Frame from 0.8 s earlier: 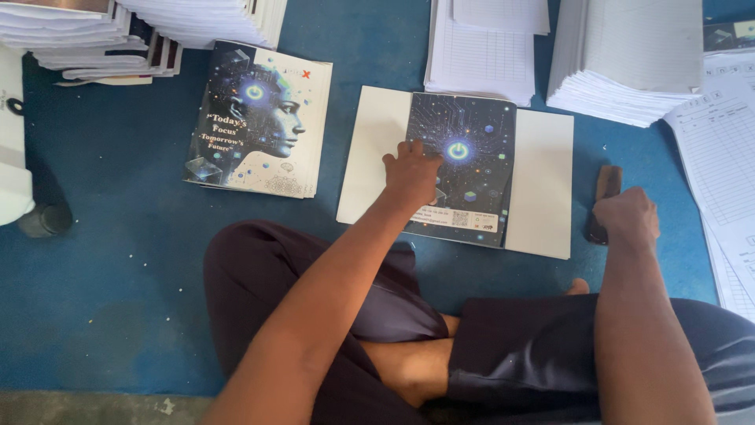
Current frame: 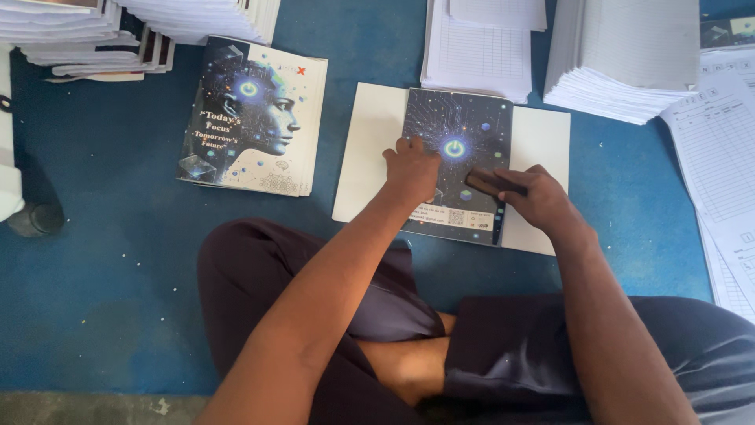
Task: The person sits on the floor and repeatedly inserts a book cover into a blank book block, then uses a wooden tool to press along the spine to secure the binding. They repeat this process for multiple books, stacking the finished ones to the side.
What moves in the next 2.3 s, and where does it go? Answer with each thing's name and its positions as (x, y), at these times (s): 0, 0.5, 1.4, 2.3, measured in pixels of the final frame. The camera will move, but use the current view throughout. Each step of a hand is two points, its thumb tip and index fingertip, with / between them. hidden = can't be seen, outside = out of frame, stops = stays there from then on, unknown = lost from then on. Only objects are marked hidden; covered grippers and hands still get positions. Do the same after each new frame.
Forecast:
dark wooden pressing block: (495, 185) (506, 162) (515, 120) (505, 143)
left hand: (425, 191)/(432, 168) (427, 195)/(432, 167) (428, 195)/(435, 161) (428, 174)/(431, 162)
right hand: (500, 196)/(498, 169) (508, 176)/(513, 151) (515, 132)/(526, 114) (514, 153)/(510, 139)

